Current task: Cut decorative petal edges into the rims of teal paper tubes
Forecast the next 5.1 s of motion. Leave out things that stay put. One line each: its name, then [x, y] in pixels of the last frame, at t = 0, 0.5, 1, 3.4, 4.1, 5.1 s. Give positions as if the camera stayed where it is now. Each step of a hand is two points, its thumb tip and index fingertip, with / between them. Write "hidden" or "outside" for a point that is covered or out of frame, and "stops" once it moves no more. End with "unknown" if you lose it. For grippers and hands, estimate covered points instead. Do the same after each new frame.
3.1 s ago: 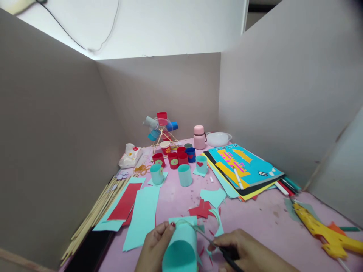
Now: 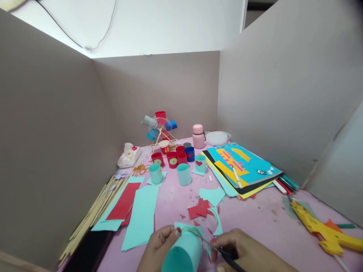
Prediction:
teal paper tube with flat base: [184, 252] [185, 247] [182, 240] hidden [188, 243] [188, 243]
black-handled scissors: [220, 251] [221, 249] [218, 244] [219, 233] [222, 214] [222, 215]
left hand: [182, 229]/[175, 246] [179, 225]/[175, 244] [180, 229]/[175, 233] unknown
right hand: outside/[225, 271] outside/[219, 269] [212, 271]/[209, 262] [216, 227]/[205, 241] [230, 220]/[217, 201] [212, 219]/[211, 212]

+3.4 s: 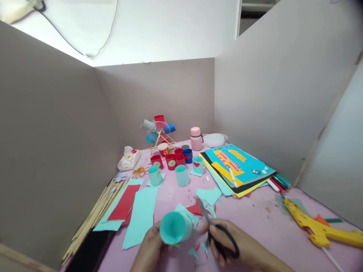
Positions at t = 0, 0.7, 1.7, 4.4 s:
teal paper tube with flat base: hidden [185, 239] [185, 239] [167, 234]
black-handled scissors: [214, 229] [218, 212] [218, 213] hidden
right hand: [210, 222]/[202, 237] [225, 218]/[213, 200] [208, 217]/[208, 211] unknown

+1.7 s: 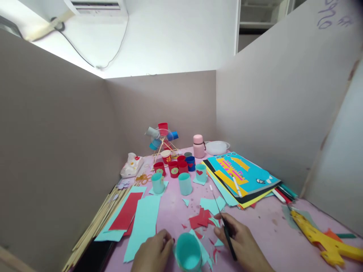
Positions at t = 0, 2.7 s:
teal paper tube with flat base: [188, 253] [171, 245]

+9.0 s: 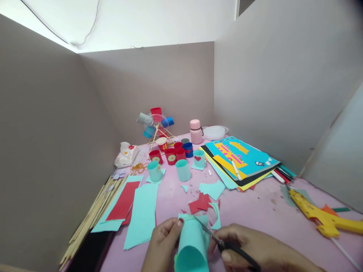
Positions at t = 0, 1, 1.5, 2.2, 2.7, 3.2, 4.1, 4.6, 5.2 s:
teal paper tube with flat base: [191, 245] [189, 244] [189, 247] [190, 241] [184, 241] [185, 245] [192, 250] [194, 252] [188, 250]
black-handled scissors: hidden [220, 238] [224, 242] [219, 238] [222, 238] [220, 245] [224, 246] [223, 244] [223, 243]
left hand: [185, 219]/[183, 238] [185, 219]/[183, 235] [184, 220]/[184, 238] [182, 218]/[178, 235] [183, 221]/[176, 234] [184, 220]/[181, 236] [188, 225]/[186, 244] [191, 225]/[187, 245] [188, 226]/[180, 245]

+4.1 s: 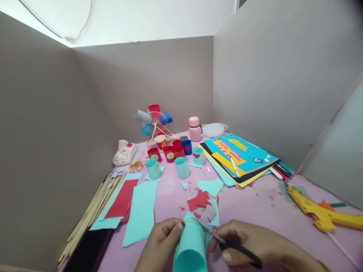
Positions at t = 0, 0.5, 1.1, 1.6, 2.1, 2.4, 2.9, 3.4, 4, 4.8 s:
teal paper tube with flat base: [191, 246] [192, 249] [186, 246] [185, 246] [189, 246] [185, 249] [185, 229] [193, 211] [185, 225] [192, 237]
black-handled scissors: [222, 243] [221, 241] [221, 239] [221, 239] [223, 242] [222, 243] [220, 230] [219, 223] [216, 228] [216, 234]
left hand: [186, 222]/[185, 241] [189, 223]/[185, 242] [186, 223]/[179, 242] [187, 223]/[178, 240] [186, 221]/[183, 237] [186, 224]/[180, 240] [185, 216]/[185, 229] [187, 218]/[191, 224] [168, 222]/[176, 198] [180, 216]/[179, 233]
right hand: [225, 264]/[210, 258] [224, 261]/[218, 263] [222, 259]/[216, 258] [221, 254]/[225, 257] [221, 264]/[221, 261] [220, 263]/[223, 263] [218, 244]/[221, 248] [214, 231]/[219, 238] [207, 248]/[211, 244] [216, 251]/[209, 249]

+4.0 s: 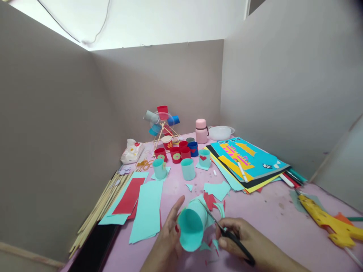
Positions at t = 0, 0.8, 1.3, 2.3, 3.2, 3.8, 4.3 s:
teal paper tube with flat base: [192, 225] [199, 238] [193, 243] [188, 243] [204, 250] [201, 250] [200, 249]
black-handled scissors: [223, 231] [224, 237] [225, 246] [243, 246] [234, 246] stops
left hand: [177, 221]/[183, 198] [187, 216]/[186, 233] [191, 222]/[187, 235] [186, 218]/[181, 232] [197, 230]/[194, 244] [196, 227]/[193, 241] [195, 228]/[192, 241]
right hand: [215, 251]/[218, 247] [226, 254]/[216, 252] [230, 270]/[215, 262] [248, 271]/[231, 264] [238, 269]/[222, 262] [236, 270]/[239, 265] outside/[226, 264]

